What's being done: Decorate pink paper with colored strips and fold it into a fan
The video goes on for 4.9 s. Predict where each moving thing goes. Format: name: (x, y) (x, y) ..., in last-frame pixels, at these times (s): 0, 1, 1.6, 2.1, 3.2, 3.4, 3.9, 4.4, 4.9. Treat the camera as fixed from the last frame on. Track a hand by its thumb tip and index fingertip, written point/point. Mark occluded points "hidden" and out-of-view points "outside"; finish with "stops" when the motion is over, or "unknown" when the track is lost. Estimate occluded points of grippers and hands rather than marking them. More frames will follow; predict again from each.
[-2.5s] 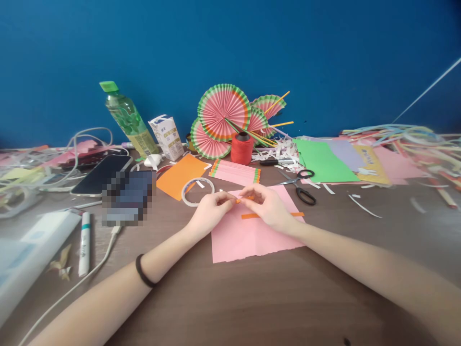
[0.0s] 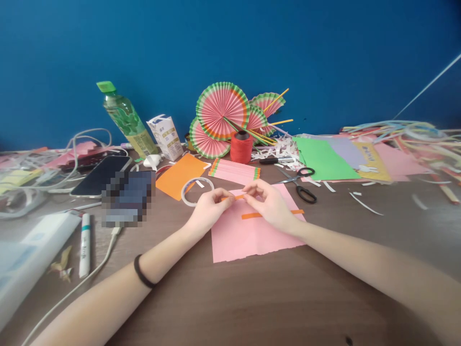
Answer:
long orange paper strip: (257, 215) (257, 215) (257, 215) (257, 215) (257, 215) (257, 215) (257, 215) (255, 214) (248, 206)
left hand: (232, 200)/(233, 203) (237, 203)/(238, 206) (237, 205)/(241, 206) (240, 208)/(242, 210) (234, 201)/(234, 207) (238, 201)/(235, 207) (236, 202)/(235, 207) (235, 203)/(234, 208) (235, 205)/(238, 210)
right hand: (246, 196)/(245, 193) (248, 200)/(244, 197) (247, 201)/(244, 199) (247, 204)/(243, 199) (243, 198)/(242, 202) (243, 199)/(243, 205) (242, 199)/(242, 206) (251, 216)/(252, 213) (249, 207)/(247, 206)

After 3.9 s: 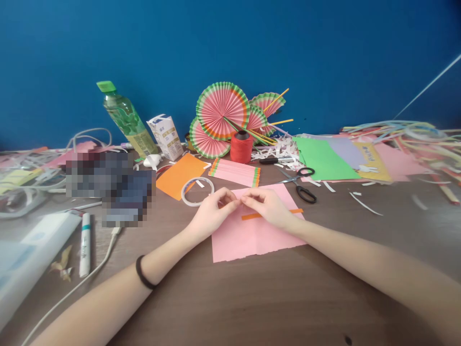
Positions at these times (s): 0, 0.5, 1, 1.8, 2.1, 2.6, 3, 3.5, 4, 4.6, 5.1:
long orange paper strip: (258, 216) (255, 214) (247, 206) (246, 205) (246, 205) (245, 205) (245, 206) (245, 205) (248, 203) (250, 203) (250, 207)
right hand: (242, 199)/(241, 206) (251, 216)/(252, 213) (248, 207)/(247, 206) (247, 205)/(247, 209) (248, 206)/(248, 209) (248, 206)/(249, 209) (245, 206)/(248, 209) (245, 206)/(248, 209) (244, 207)/(246, 211) (254, 203)/(253, 207) (260, 204)/(260, 206)

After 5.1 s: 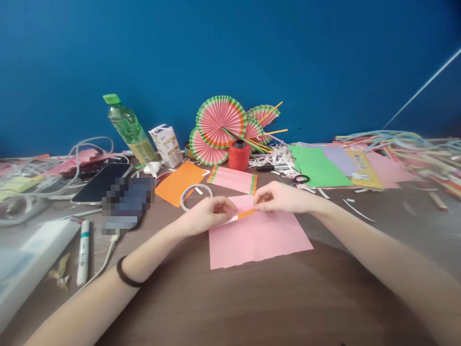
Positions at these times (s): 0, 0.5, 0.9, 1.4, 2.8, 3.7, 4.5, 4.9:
roll of white tape: (196, 196) (196, 196) (196, 196) (196, 196) (223, 193) (226, 196) (223, 194) (222, 194)
left hand: (234, 215)/(235, 214) (223, 216)/(228, 219) (224, 216)/(225, 220) (223, 215)/(224, 218) (232, 205)/(235, 184) (229, 205)/(234, 203) (223, 202)/(232, 205) (223, 200)/(233, 203)
right hand: (257, 210)/(257, 213) (258, 208)/(271, 213) (257, 218)/(267, 221) (258, 205)/(268, 204) (249, 201)/(230, 185) (244, 200)/(250, 200) (244, 202)/(250, 202) (245, 203)/(252, 205)

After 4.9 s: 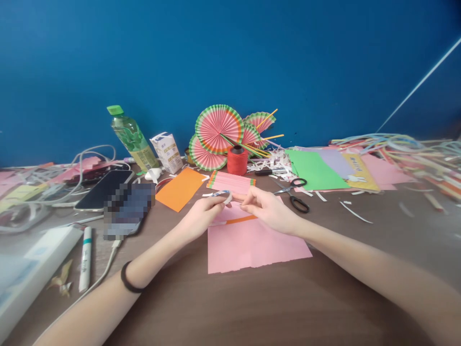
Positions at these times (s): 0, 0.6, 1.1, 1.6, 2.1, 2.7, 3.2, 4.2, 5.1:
roll of white tape: (221, 199) (219, 196) (199, 198) stops
left hand: (222, 205)/(232, 208) (220, 202)/(230, 200) (210, 204)/(207, 209) (226, 217)/(233, 220) (226, 220)/(235, 222) (225, 220)/(236, 220) (228, 219)/(246, 220) (236, 224)/(247, 224) (218, 208)/(227, 209)
right hand: (243, 208)/(249, 209) (244, 205)/(251, 205) (242, 209)/(249, 206) (244, 216)/(254, 216) (247, 216)/(256, 215) (251, 216)/(256, 215) (252, 217)/(255, 215) (253, 215)/(258, 217) (257, 216)/(271, 210)

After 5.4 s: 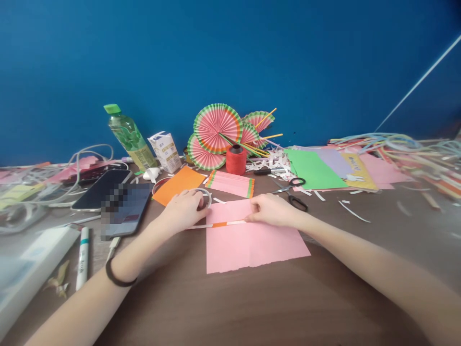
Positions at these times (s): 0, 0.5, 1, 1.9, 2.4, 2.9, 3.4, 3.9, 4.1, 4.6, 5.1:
roll of white tape: (198, 198) (201, 192) (222, 194) (224, 201) (222, 201) (222, 201) (223, 201) (201, 195) (195, 195) (203, 196) (201, 198)
long orange paper strip: (223, 224) (218, 215) (236, 200) (239, 199) (240, 199) (239, 200) (240, 199) (219, 216) (219, 217) (219, 216) (237, 200)
left hand: (208, 207)/(199, 210) (207, 197)/(204, 201) (228, 205)/(229, 201) (225, 209)/(231, 209) (222, 208)/(231, 209) (222, 208)/(229, 216) (224, 209)/(231, 217) (208, 192)/(214, 199) (203, 191)/(200, 199) (204, 199)/(205, 195) (228, 221)/(238, 208)
right hand: (247, 220)/(259, 216) (246, 202)/(239, 204) (245, 208)/(229, 190) (240, 208)/(240, 205) (240, 207)/(244, 208) (243, 208)/(245, 210) (243, 208)/(247, 210) (244, 203)/(250, 206) (248, 195)/(252, 197) (249, 192)/(253, 195) (250, 188)/(253, 192)

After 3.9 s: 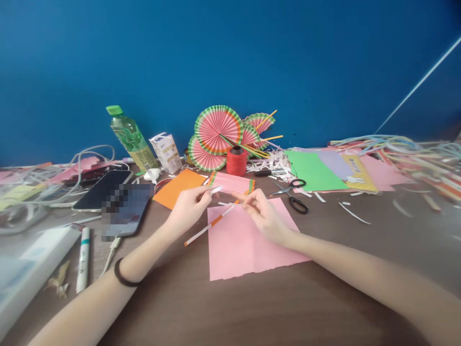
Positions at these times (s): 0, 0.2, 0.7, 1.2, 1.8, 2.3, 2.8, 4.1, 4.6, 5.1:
pink paper sheet: (254, 241) (254, 241) (254, 241) (254, 241) (261, 245) stops
long orange paper strip: (220, 217) (219, 217) (220, 217) (238, 201) (247, 212) (243, 213) (243, 212) (244, 212) (243, 212) (247, 210)
left hand: (209, 192)/(215, 200) (203, 192)/(201, 200) (205, 199)/(205, 196) (229, 222)/(239, 209) (231, 228)/(244, 224) (229, 218)/(242, 216) (228, 220)/(243, 216) (228, 224)/(243, 217) (229, 226)/(243, 216) (237, 229)/(248, 213)
right hand: (245, 204)/(250, 207) (249, 196)/(252, 198) (249, 193)/(253, 196) (251, 189)/(253, 193) (250, 190)/(254, 192) (252, 205)/(257, 207) stops

